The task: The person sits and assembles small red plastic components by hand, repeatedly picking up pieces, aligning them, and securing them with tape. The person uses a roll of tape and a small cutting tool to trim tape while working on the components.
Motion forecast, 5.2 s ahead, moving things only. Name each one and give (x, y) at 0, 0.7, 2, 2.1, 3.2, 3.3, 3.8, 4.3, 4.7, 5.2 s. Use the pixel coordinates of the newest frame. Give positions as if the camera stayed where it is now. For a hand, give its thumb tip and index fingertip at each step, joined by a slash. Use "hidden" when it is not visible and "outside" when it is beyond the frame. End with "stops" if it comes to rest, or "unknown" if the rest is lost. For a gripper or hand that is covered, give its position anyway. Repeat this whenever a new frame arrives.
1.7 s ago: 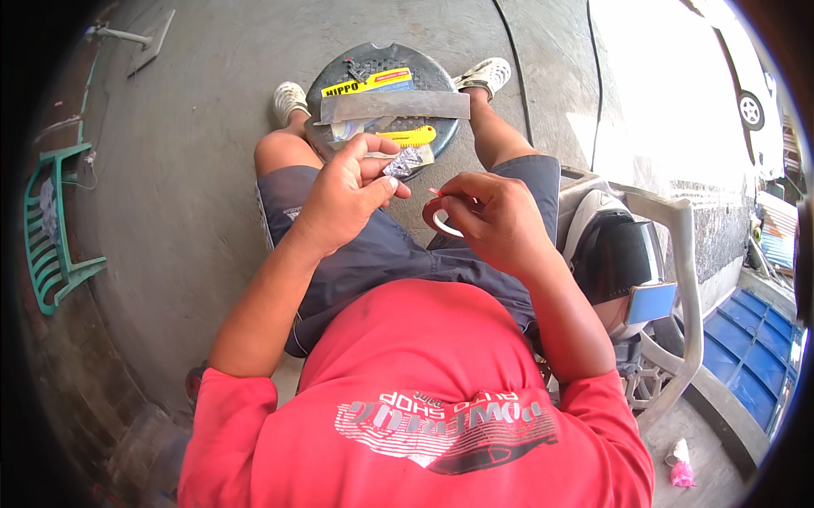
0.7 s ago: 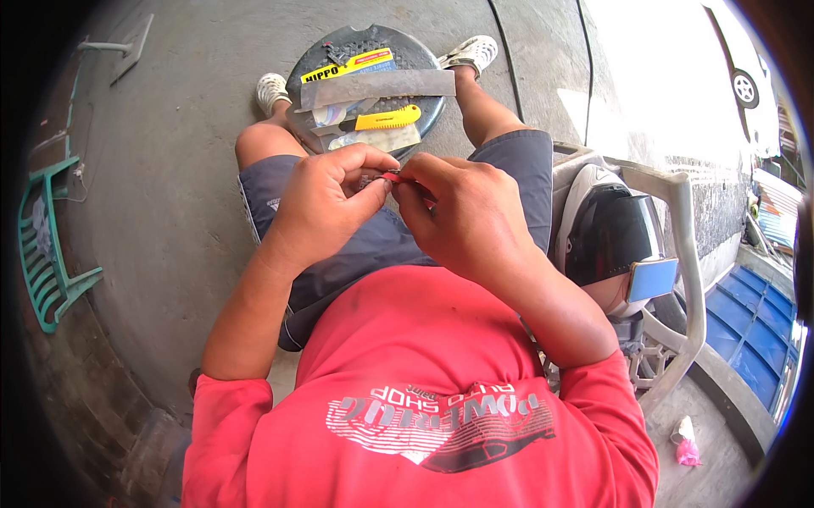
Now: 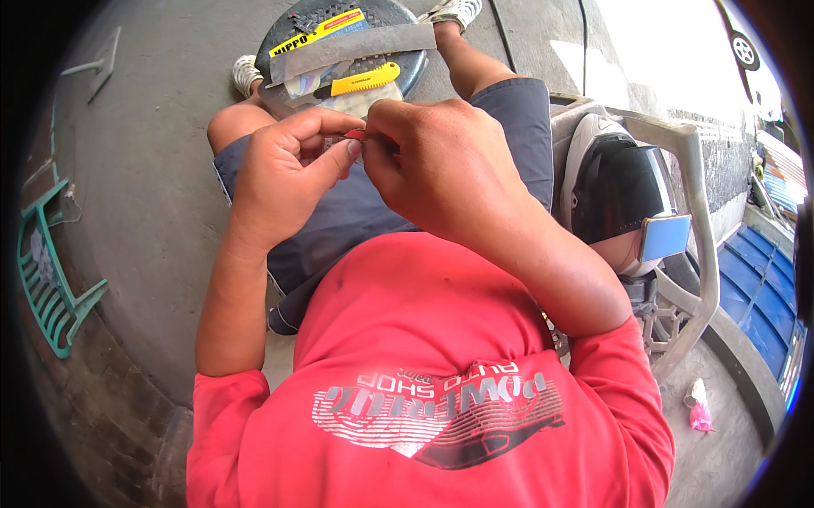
small chrome lettering emblem: (343, 137) (340, 139) (335, 153) (334, 153) (322, 149) (320, 149) (335, 149) (337, 151) (347, 155) (339, 135)
left hand: (354, 146)/(361, 127) (353, 142)/(359, 129) (348, 161)/(355, 138) (347, 159)/(354, 139) (342, 144)/(347, 137) (341, 142)/(346, 137) (316, 129)/(330, 131) (319, 129)/(334, 132) (327, 135)/(344, 136) (359, 140)/(360, 139)
right hand: (375, 147)/(389, 150) (375, 153)/(387, 154) (378, 158)/(386, 160) (378, 158)/(386, 159) (362, 156)/(380, 157) (361, 162)/(377, 156) (399, 188)/(365, 156) (404, 187)/(363, 153) (414, 201)/(370, 161) (404, 202)/(366, 160)

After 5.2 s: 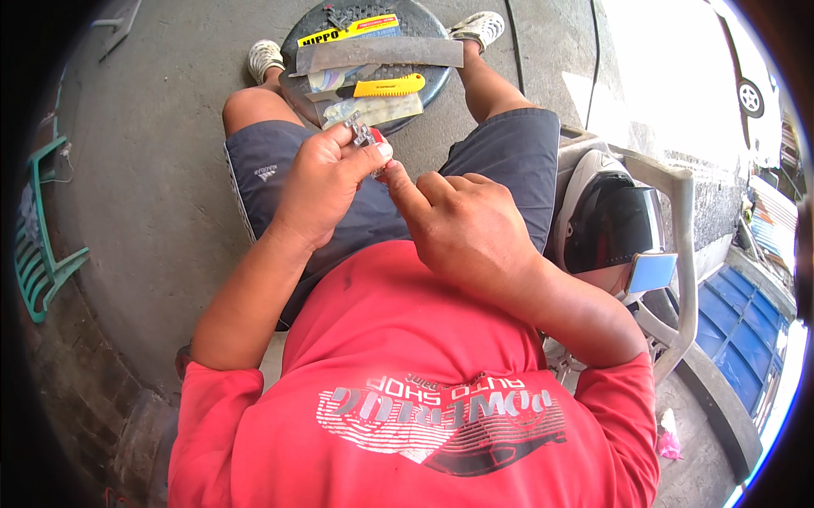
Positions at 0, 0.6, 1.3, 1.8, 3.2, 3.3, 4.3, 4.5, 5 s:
roll of red double-sided tape: hidden (403, 179) (411, 178) (405, 1) (384, 12) stops
small chrome lettering emblem: (365, 137) (365, 137) (350, 116) outside (367, 42) stops
yellow utility knife: (380, 88) (380, 88) (380, 88) (380, 88) (380, 88) (380, 88) (422, 59) stops
left hand: (384, 146)/(384, 145) (373, 125)/(379, 135) (385, 140)/(375, 133) (367, 14)/(363, 5) (359, 65)/(367, 36) stops
right hand: (420, 213)/(391, 167) (410, 193)/(397, 152) (411, 183)/(420, 159) (428, 15)/(423, 6) (407, 56)/(398, 48) (403, 70)/(395, 60) (456, 85)/(422, 55) (459, 86)/(421, 57) (462, 73)/(418, 55)

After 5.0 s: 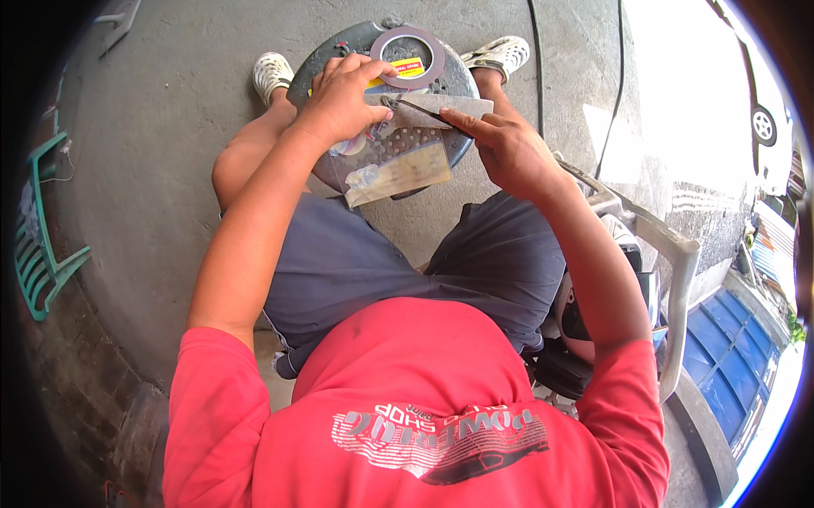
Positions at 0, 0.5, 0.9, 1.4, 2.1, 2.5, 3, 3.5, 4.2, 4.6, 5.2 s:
roll of red double-sided tape: (407, 57) (407, 57) (407, 57) (407, 57) (409, 61) (435, 40) (474, 211) (440, 284) (437, 286) (459, 282) (484, 273)
small chrome lettering emblem: (385, 109) (382, 112) (381, 114) (384, 112) (383, 118) (383, 118) (383, 118) (383, 118) (383, 118) (383, 118) (371, 101)
yellow utility knife: (445, 122) (448, 118) (448, 119) (479, 139) (397, 170) (433, 173) stops
left hand: (379, 112)/(389, 73) (373, 111)/(385, 72) (374, 108)/(383, 69) (378, 112)/(373, 70) (370, 73)/(386, 66) (393, 74)/(398, 63) (423, 206)/(439, 168) (428, 274)/(430, 263) (422, 277)/(420, 268) (417, 243)/(413, 212) (368, 116)/(370, 89)
right hand: (487, 137)/(442, 115) (482, 128)/(434, 108) (481, 127)/(431, 107) (501, 156)/(474, 127) (420, 184)/(402, 159) (453, 161)/(456, 121) (474, 191)/(472, 179) (444, 278)/(447, 271) (442, 285)/(449, 278) (447, 272)/(453, 265) (468, 260)/(474, 252)

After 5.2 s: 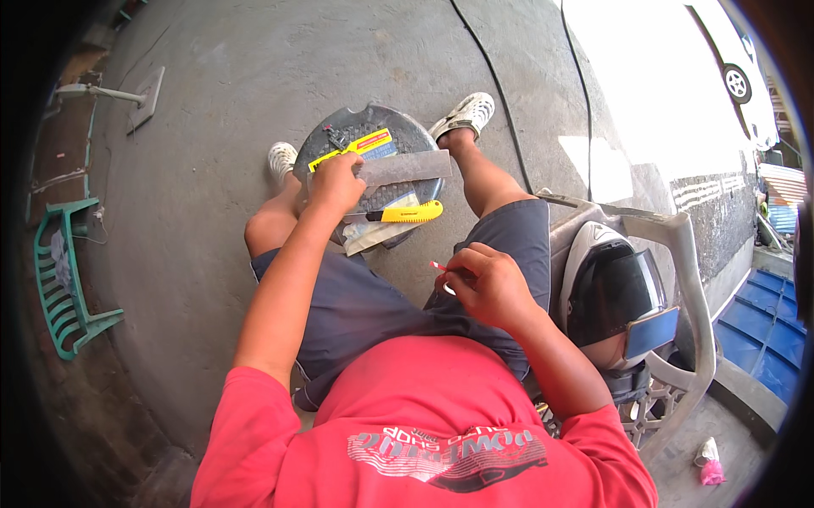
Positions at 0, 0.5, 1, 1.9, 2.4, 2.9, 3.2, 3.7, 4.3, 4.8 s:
roll of red double-sided tape: (455, 282) (443, 256) (458, 252) (441, 249) hidden hidden hidden hidden hidden (439, 266)
small chrome lettering emblem: (357, 170) (368, 211) (387, 243) (400, 259) (400, 262) (400, 264) (400, 265) (398, 270) (402, 274) (394, 271)
left hand: (358, 183)/(357, 161) (367, 211)/(370, 186) (387, 237)/(398, 219) (398, 249)/(412, 229) (400, 245)/(412, 231) (402, 244)/(413, 232) (402, 246)/(413, 235) (402, 243)/(411, 236) (403, 250)/(411, 237) (397, 250)/(402, 232)
right hand: (447, 280)/(453, 273) (445, 250)/(446, 249) (441, 248)/(444, 241) (430, 248)/(435, 241) (429, 250)/(436, 245) (431, 254)/(432, 244) (430, 256)/(430, 245) stops

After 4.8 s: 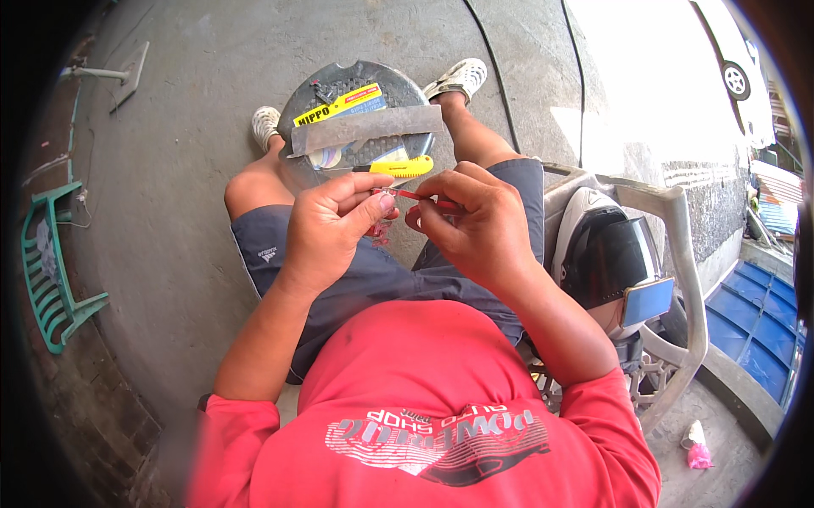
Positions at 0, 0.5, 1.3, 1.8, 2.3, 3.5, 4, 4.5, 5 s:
roll of red double-sided tape: (432, 215) (430, 226) hidden hidden hidden hidden hidden hidden (414, 221)
small chrome lettering emblem: (383, 220) (390, 237) (391, 245) (391, 247) (389, 246) (384, 246) (381, 244) stops
left hand: (387, 198)/(392, 181) (388, 221)/(398, 204) (388, 225)/(400, 212) (389, 227)/(400, 212) (385, 224)/(398, 212) (383, 210)/(391, 204) (370, 203)/(393, 207) (383, 212)/(393, 213) (381, 211)/(385, 219)
right hand: (424, 209)/(423, 196) (415, 220)/(417, 211) (413, 228)/(410, 218) (414, 231)/(410, 220) (413, 230)/(410, 219) (409, 229)/(406, 217) (407, 226)/(406, 217) (401, 228)/(414, 227) (408, 231)/(398, 213)

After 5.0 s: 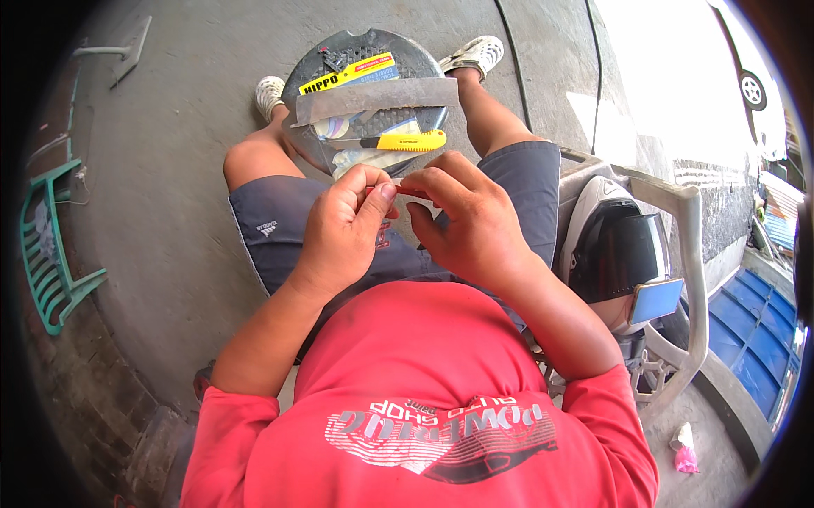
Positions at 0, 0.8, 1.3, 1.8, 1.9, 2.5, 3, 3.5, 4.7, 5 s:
roll of red double-sided tape: (426, 198) (364, 42) (364, 51) stops
small chrome lettering emblem: (384, 225) hidden hidden hidden hidden hidden hidden hidden (360, 101) (360, 105)
yellow utility knife: (403, 141) (403, 141) (403, 141) (415, 136) (411, 119) (389, 102) (386, 102) (386, 104) (374, 75) (378, 68)
left hand: (391, 186)/(394, 195) (345, 74)/(349, 68) (359, 118)/(361, 105) (359, 116)/(364, 105) (359, 116)/(365, 105) (362, 118)/(365, 108) (362, 119)/(366, 105) (358, 118)/(366, 105) (358, 119)/(360, 104) (354, 127)/(357, 105)
right hand: (419, 208)/(410, 189) (378, 54)/(369, 50) (406, 134)/(393, 115) (433, 158)/(409, 127) (434, 148)/(407, 112) (415, 126)/(381, 92) (415, 125)/(379, 94) (416, 124)/(379, 97) (392, 76)/(378, 76) (393, 75)/(383, 73)

